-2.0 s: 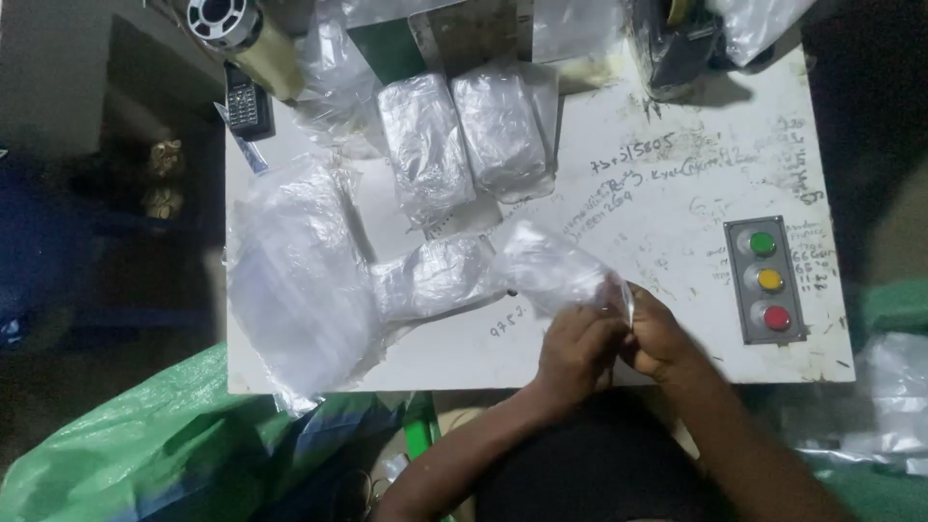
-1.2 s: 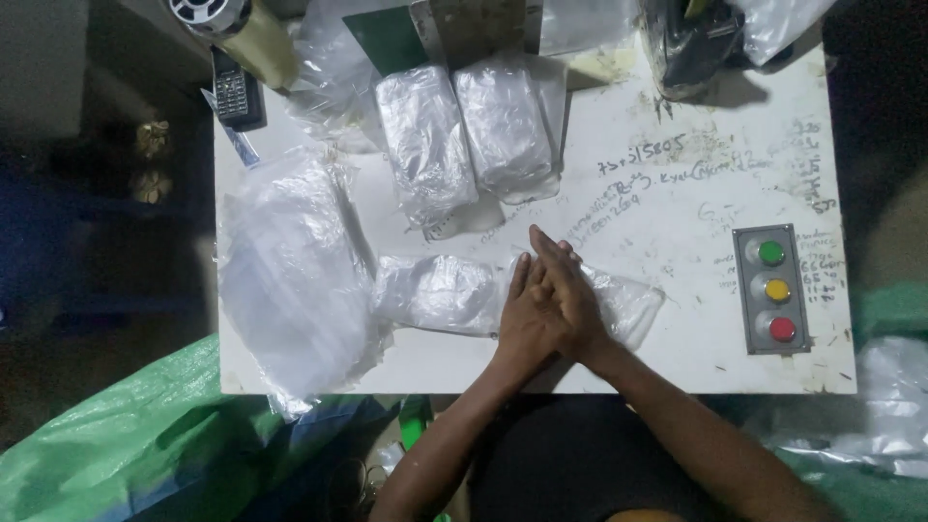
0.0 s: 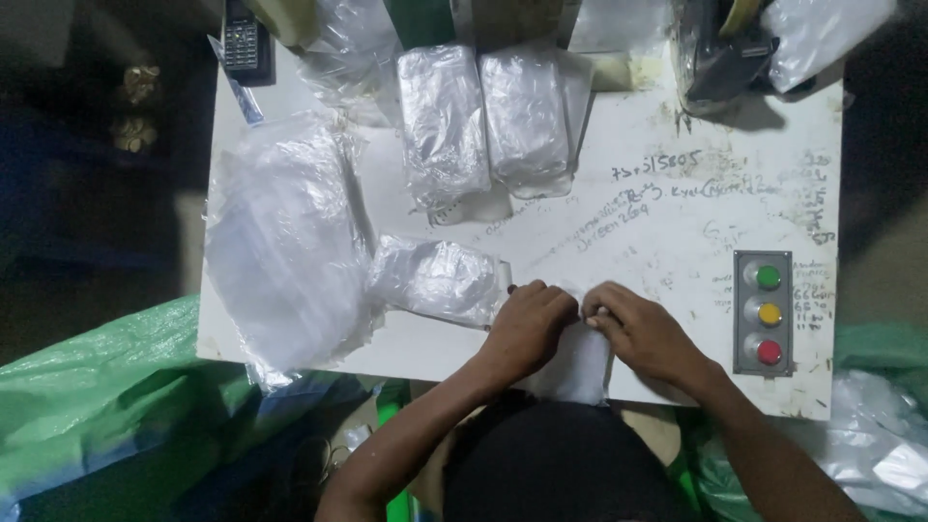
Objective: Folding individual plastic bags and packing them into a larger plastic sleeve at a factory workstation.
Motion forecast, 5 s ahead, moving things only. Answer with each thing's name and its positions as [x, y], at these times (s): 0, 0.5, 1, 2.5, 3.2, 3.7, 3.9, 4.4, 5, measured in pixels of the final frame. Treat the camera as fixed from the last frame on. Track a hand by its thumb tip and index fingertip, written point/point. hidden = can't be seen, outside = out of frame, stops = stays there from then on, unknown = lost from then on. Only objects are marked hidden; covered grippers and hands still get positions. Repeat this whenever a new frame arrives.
clear packet of folded plastic bags: [574, 348] [566, 363] [499, 309] [566, 350] hidden hidden hidden hidden hidden
clear packet of folded plastic bags: [438, 280] [438, 280] [438, 280] [438, 280] [556, 309] [542, 339] [528, 209] [519, 101] [519, 101]
left hand: [574, 319]/[571, 316] [574, 347]/[562, 309] [509, 310]/[500, 295] [557, 327]/[562, 318] [516, 319]/[517, 323] [498, 300]/[510, 292] [474, 306]/[481, 295] [437, 279]/[445, 262] [304, 47]/[338, 78]
right hand: [584, 318]/[581, 312] [577, 347]/[589, 344] [804, 21]/[781, 32] [565, 352]/[557, 308] [779, 397]/[802, 368] [559, 331]/[560, 322] [567, 235]/[571, 225] [599, 169]/[602, 154] [653, 44]/[670, 51]

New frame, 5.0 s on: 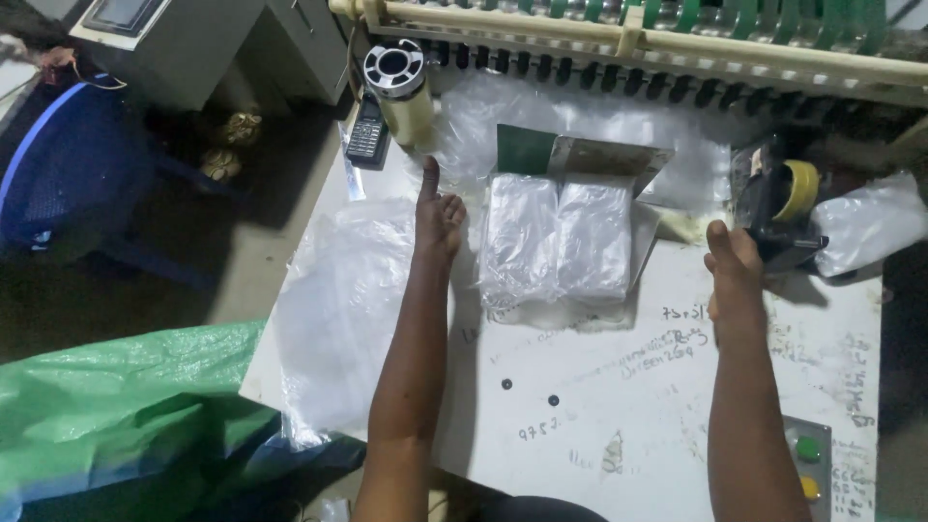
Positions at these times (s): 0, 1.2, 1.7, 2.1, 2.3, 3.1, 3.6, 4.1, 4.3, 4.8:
bundle of thin plastic bags: [486, 128] [418, 127] [579, 436] [585, 429] [584, 423] outside outside outside [600, 515] [587, 467]
bundle of thin plastic bags: [682, 160] [702, 231] [708, 319] stops
left hand: [432, 165]/[438, 182] [440, 163]/[415, 162] [573, 410]/[569, 387] [535, 495]/[530, 462] [558, 462]/[504, 400] outside outside [579, 501]/outside [530, 424]/[573, 442] [573, 449]/[565, 432]
right hand: [722, 225]/[729, 225] [723, 276]/[711, 246] [622, 425]/[608, 440] [664, 452]/[647, 403] [609, 445]/[645, 392] outside/[658, 466] outside outside [600, 521]/outside [576, 479]/[595, 427]

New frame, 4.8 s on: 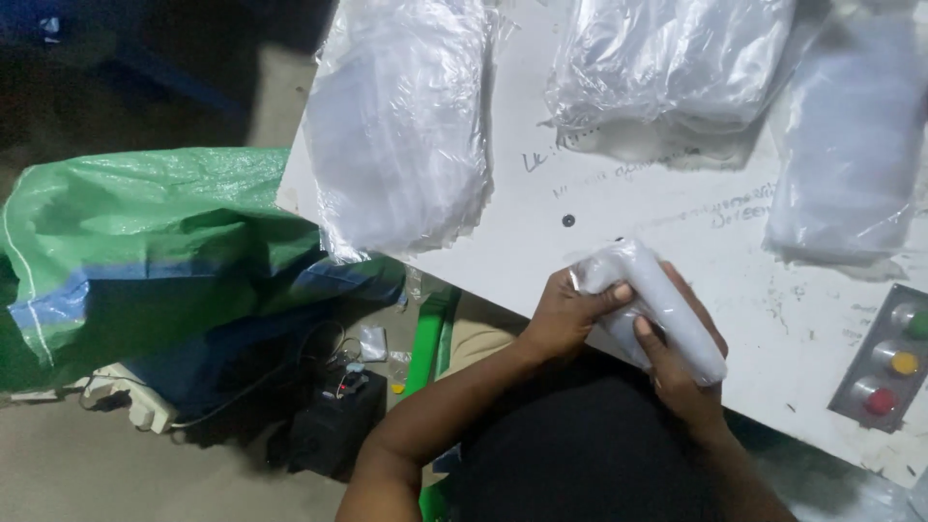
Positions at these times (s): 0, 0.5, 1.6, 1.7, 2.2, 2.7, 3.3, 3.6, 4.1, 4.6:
bundle of thin plastic bags: [648, 309] [696, 295] [772, 333] [813, 342] [706, 312] [692, 315] [629, 320] [677, 308] [678, 269] [633, 269]
clear plastic sleeve: hidden [402, 120] [578, 184] [608, 184] [646, 246] [647, 236] [651, 273] [666, 280] [668, 241] [637, 270]
left hand: [634, 291]/[626, 275] [359, 199]/[356, 201] [580, 222]/[571, 225] [608, 226]/[598, 231] [519, 201]/[604, 230] [573, 230]/[569, 231] [607, 280]/[599, 272] [620, 273]/[603, 282] [625, 282]/[647, 255] [668, 326]/[672, 314]
right hand: [636, 318]/[672, 267] [695, 304]/[719, 277] [773, 341]/[799, 316] [814, 347]/[837, 324] [691, 335]/[711, 290] [685, 335]/[688, 292] [663, 328]/[678, 296] [685, 319]/[696, 292] [666, 282]/[680, 256] [648, 297]/[647, 280]

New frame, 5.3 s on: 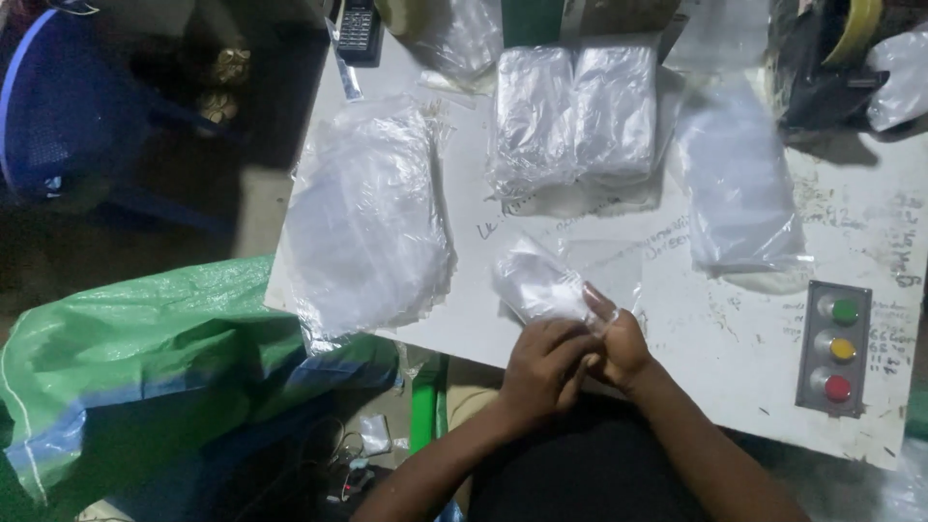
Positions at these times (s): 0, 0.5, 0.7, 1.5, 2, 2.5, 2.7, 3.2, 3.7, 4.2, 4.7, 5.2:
bundle of thin plastic bags: [544, 286] [500, 269] [508, 269] stops
bundle of thin plastic bags: [737, 177] [729, 178] [727, 186] [635, 333] [630, 337] [640, 316] [634, 296] [652, 294] [605, 338] [636, 336] [639, 341] [757, 329]
clear plastic sleeve: [551, 287] [508, 270] stops
clear plastic sleeve: hidden hidden hidden hidden hidden hidden hidden hidden hidden [375, 223] [371, 224] [618, 313]
left hand: [594, 356]/[597, 341] [556, 309]/[564, 283] [604, 355]/[611, 322] [670, 326]/[642, 310] [639, 314]/[625, 298] [635, 326]/[642, 321] [617, 325]/[605, 304] [618, 301]/[569, 269] [575, 324]/[570, 301] [338, 295]/[337, 295] [341, 292]/[346, 289] [571, 260]/[623, 302]
right hand: [575, 288]/[560, 290] [777, 197]/[777, 174] [734, 184]/[808, 153] [658, 310]/[658, 302] [665, 297]/[652, 280] [646, 358]/[644, 333] [676, 334]/[689, 381] [640, 317]/[658, 288] [595, 354]/[593, 317] [630, 347]/[629, 317] [636, 349]/[634, 318] [754, 328]/[772, 301]

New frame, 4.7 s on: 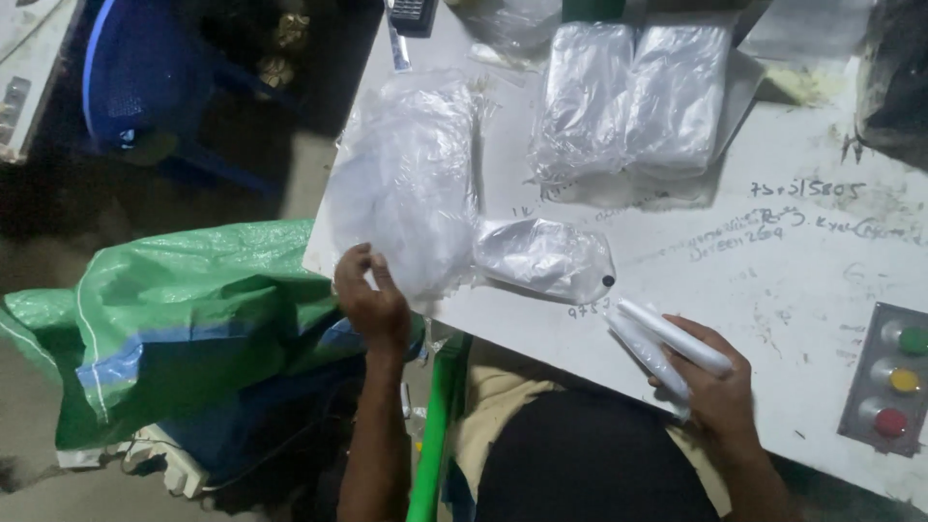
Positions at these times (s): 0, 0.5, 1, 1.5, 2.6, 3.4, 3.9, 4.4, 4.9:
bundle of thin plastic bags: [667, 344] [802, 347] [712, 332] [718, 330] [649, 335] [647, 323] [663, 293] [659, 267] [578, 273]
clear plastic sleeve: [406, 196] [649, 312] [679, 295] [669, 298] [664, 314] [674, 291] [658, 272] [659, 267] [582, 277]
left hand: [371, 260]/[377, 258] [605, 252]/[656, 302] [629, 313]/[597, 271] [600, 282]/[591, 283] [614, 300]/[600, 300] [602, 299]/[615, 284] [623, 307]/[623, 309] [670, 352]/[667, 357] [658, 373]/[665, 354]
right hand: [662, 352]/[665, 320] [797, 346]/[823, 319] [735, 365]/[710, 322] [743, 364]/[717, 323] [648, 343]/[643, 306] [666, 342]/[644, 312] [660, 306]/[668, 277] [687, 298]/[669, 295] [648, 299]/[636, 299]

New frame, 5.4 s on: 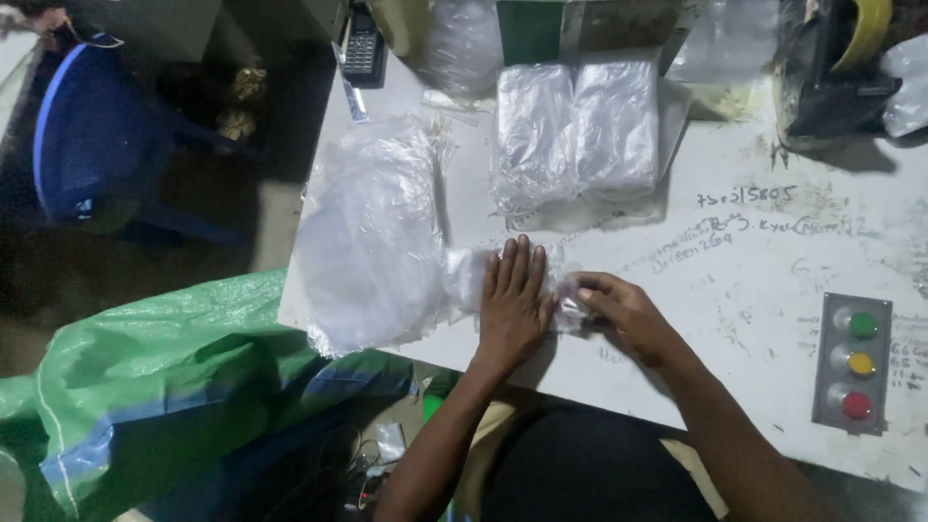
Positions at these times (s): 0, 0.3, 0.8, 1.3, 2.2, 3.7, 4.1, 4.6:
bundle of thin plastic bags: [486, 283] [486, 283] [527, 314] [573, 332] [586, 388] [539, 132] stops
bundle of thin plastic bags: [519, 287] [529, 287] [531, 313] [573, 330] [588, 384] [638, 145] stops
clear plastic sleeve: [525, 287] [535, 287] [531, 313] [573, 329] [588, 383] [639, 159] stops
loose stack of thin plastic bags: hidden hidden [470, 35] [470, 35] [470, 35] [470, 35] [470, 35] [510, 21]
loose stack of thin plastic bags: hidden hidden [728, 29] [728, 29] [728, 29] [728, 29] [728, 29] [711, 52]
left hand: [558, 293]/[543, 249] [534, 288]/[513, 247] [503, 302]/[484, 267] [579, 336]/[576, 306] [588, 380]/[584, 357] [478, 75]/[444, 100] [416, 24]/[458, 73] [506, 8]/[502, 23]
right hand: [581, 292]/[572, 279] [587, 291]/[595, 271] [524, 318]/[526, 301] [608, 333]/[596, 320] [598, 357]/[602, 314] [718, 129]/[762, 116] [771, 47]/[761, 74] [693, 61]/[720, 50]

